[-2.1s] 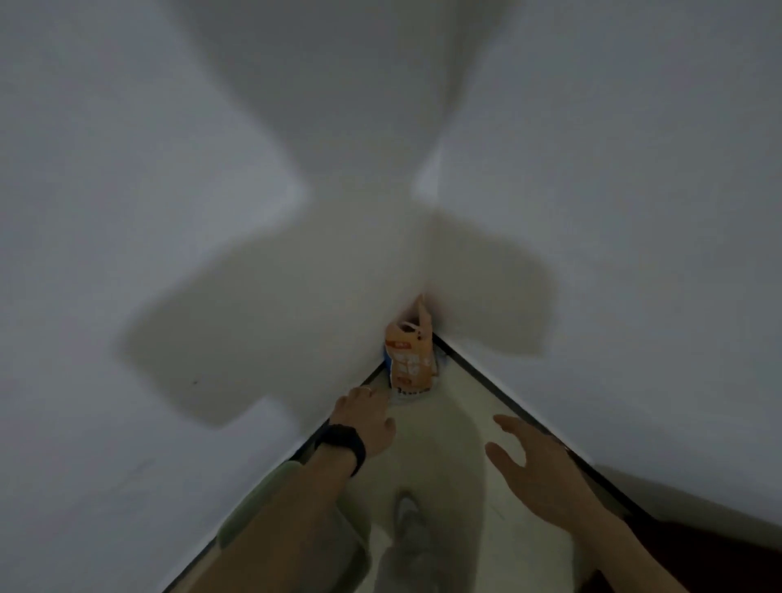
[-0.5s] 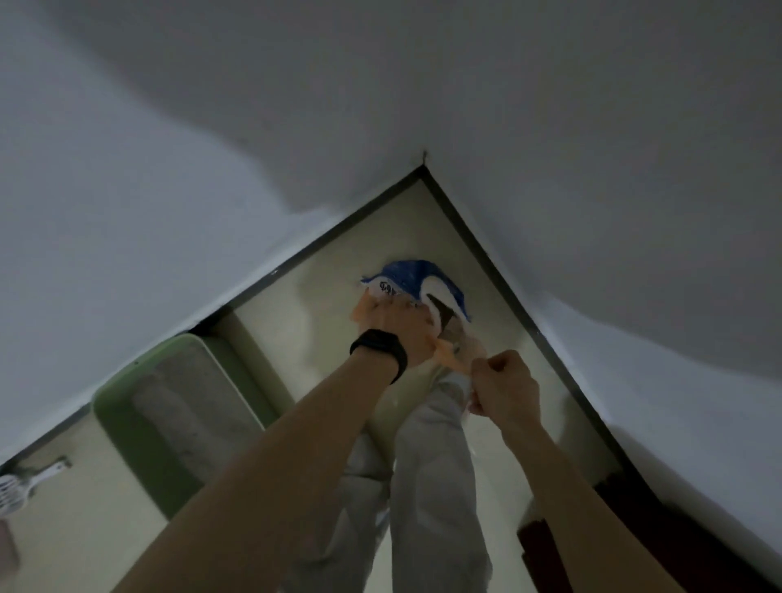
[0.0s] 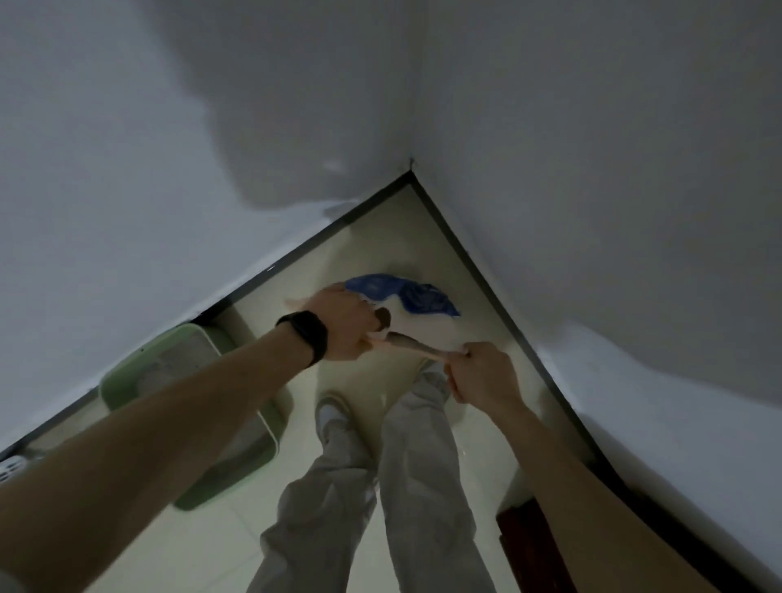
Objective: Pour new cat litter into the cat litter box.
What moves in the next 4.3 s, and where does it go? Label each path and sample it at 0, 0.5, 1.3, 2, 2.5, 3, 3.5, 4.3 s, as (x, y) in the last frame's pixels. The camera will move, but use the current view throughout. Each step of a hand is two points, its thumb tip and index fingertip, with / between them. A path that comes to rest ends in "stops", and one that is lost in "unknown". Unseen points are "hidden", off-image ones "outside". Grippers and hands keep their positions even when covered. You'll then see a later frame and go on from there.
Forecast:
orange and blue cat litter bag: (403, 313) (296, 484) outside outside outside outside (167, 578) (160, 582)
left hand: (376, 335)/(381, 318) (331, 550)/(354, 445) outside outside (60, 566)/(80, 533) (76, 565)/(92, 553) (85, 520)/(104, 489) (80, 541)/(97, 526)
right hand: (456, 361)/(453, 377) (342, 566)/(362, 547) outside outside outside outside outside outside

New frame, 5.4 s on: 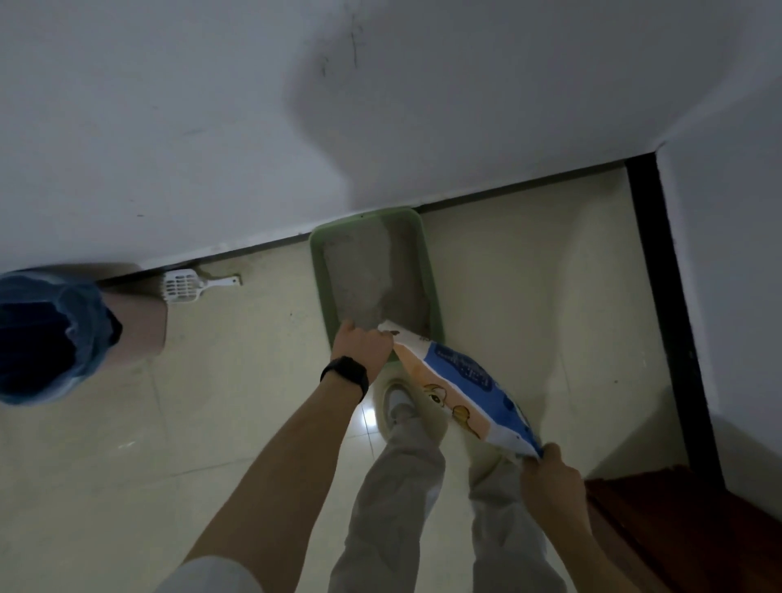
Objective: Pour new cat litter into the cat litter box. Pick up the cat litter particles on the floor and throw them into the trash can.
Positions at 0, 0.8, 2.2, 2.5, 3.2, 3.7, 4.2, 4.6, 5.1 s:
orange and blue cat litter bag: (462, 389) (470, 379) (524, 377) (520, 381) (577, 319) (568, 194) stops
left hand: (374, 338)/(382, 335) (487, 413)/(471, 415) (498, 394)/(493, 395) (564, 419)/(551, 413) (607, 312)/(597, 316) (615, 160)/(607, 154) (731, 323)/(699, 282) outside outside
right hand: (535, 458)/(541, 451) (530, 461)/(549, 443) (675, 448)/(681, 486) (680, 456)/(673, 462) outside/(766, 318) outside outside outside outside

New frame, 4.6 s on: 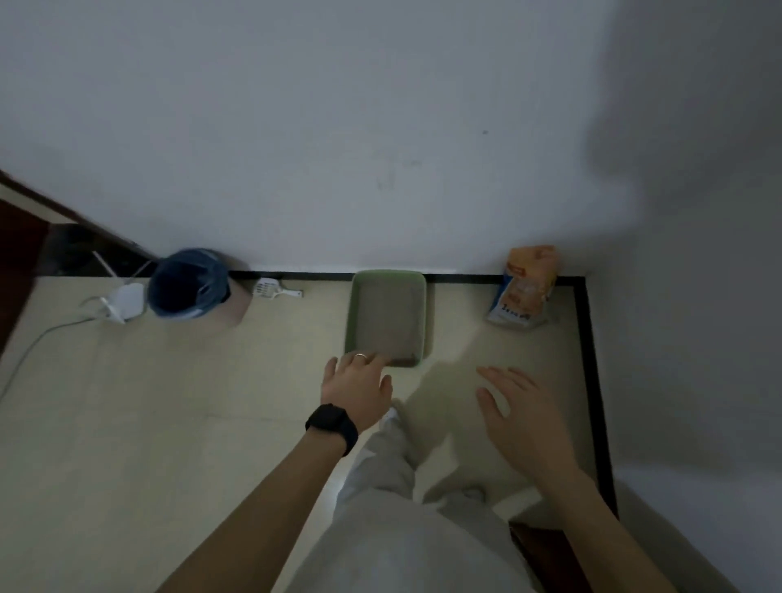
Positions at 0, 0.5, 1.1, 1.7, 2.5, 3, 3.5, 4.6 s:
left hand: (387, 375)/(388, 356) (195, 351)/(205, 336) (224, 337)/(234, 326) (284, 345)/(291, 333) (310, 328)/(315, 313) (308, 320)/(313, 307) (310, 335)/(318, 323) (300, 332)/(305, 320)
right hand: (482, 392)/(480, 370) (277, 372)/(289, 356) (248, 361)/(260, 351) (301, 359)/(311, 353) (319, 330)/(332, 319) (318, 324)/(328, 313) (327, 332)/(339, 322) (313, 332)/(322, 321)

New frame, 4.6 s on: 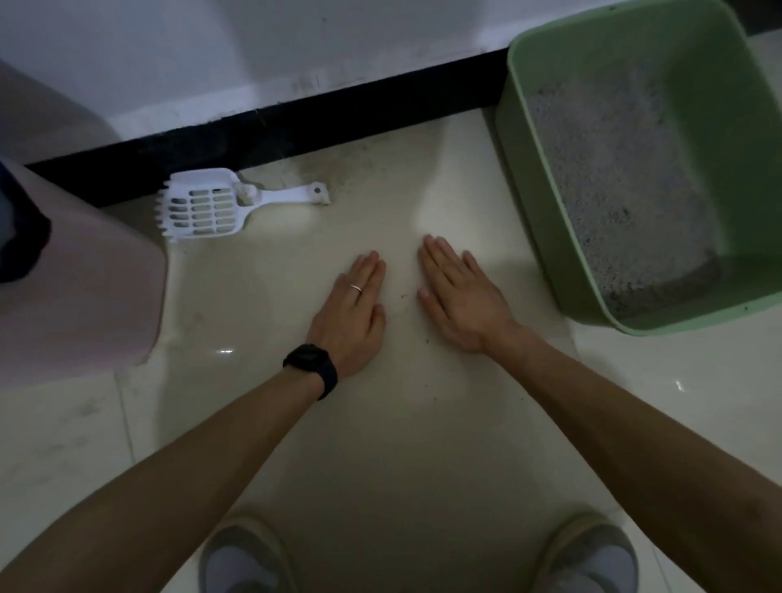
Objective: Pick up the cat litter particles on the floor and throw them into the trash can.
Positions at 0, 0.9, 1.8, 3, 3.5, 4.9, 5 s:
small bunch of cat litter particles: (409, 306) (409, 306) (439, 326) hidden hidden (458, 339) (458, 339)
left hand: (376, 303)/(376, 261) (428, 343)/(423, 286) (431, 325)/(424, 323) outside outside (445, 339)/(440, 321) (448, 339)/(448, 327)
right hand: (424, 287)/(428, 247) (438, 351)/(457, 303) (450, 334)/(448, 320) unknown

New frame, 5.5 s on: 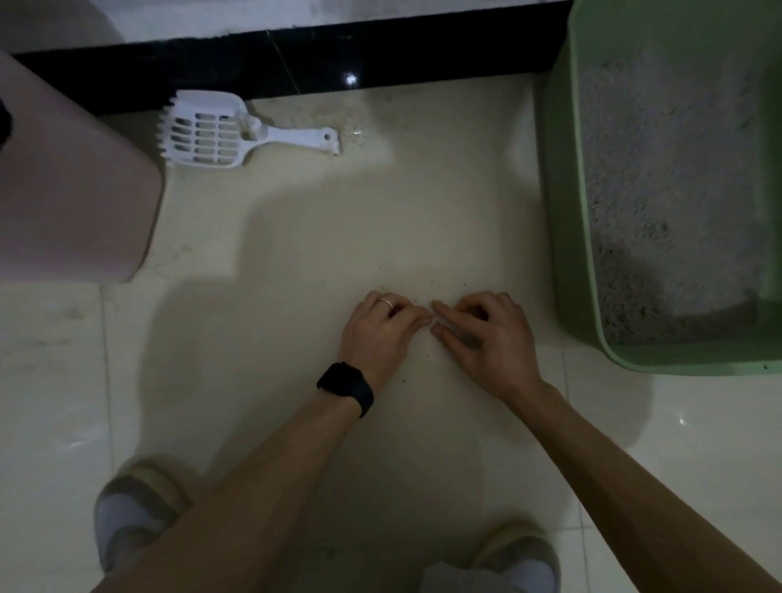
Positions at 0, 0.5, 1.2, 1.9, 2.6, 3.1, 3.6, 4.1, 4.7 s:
left hand: (422, 315)/(421, 312) (418, 325)/(422, 318) (362, 219)/(350, 214) outside outside (386, 289)/(390, 262) (415, 317)/(417, 302) (418, 317)/(419, 309) (432, 322)/(429, 315)
right hand: (438, 326)/(438, 301) (437, 319)/(440, 314) (405, 235)/(410, 253) outside outside (455, 335)/(461, 314) (443, 331)/(448, 310) stops

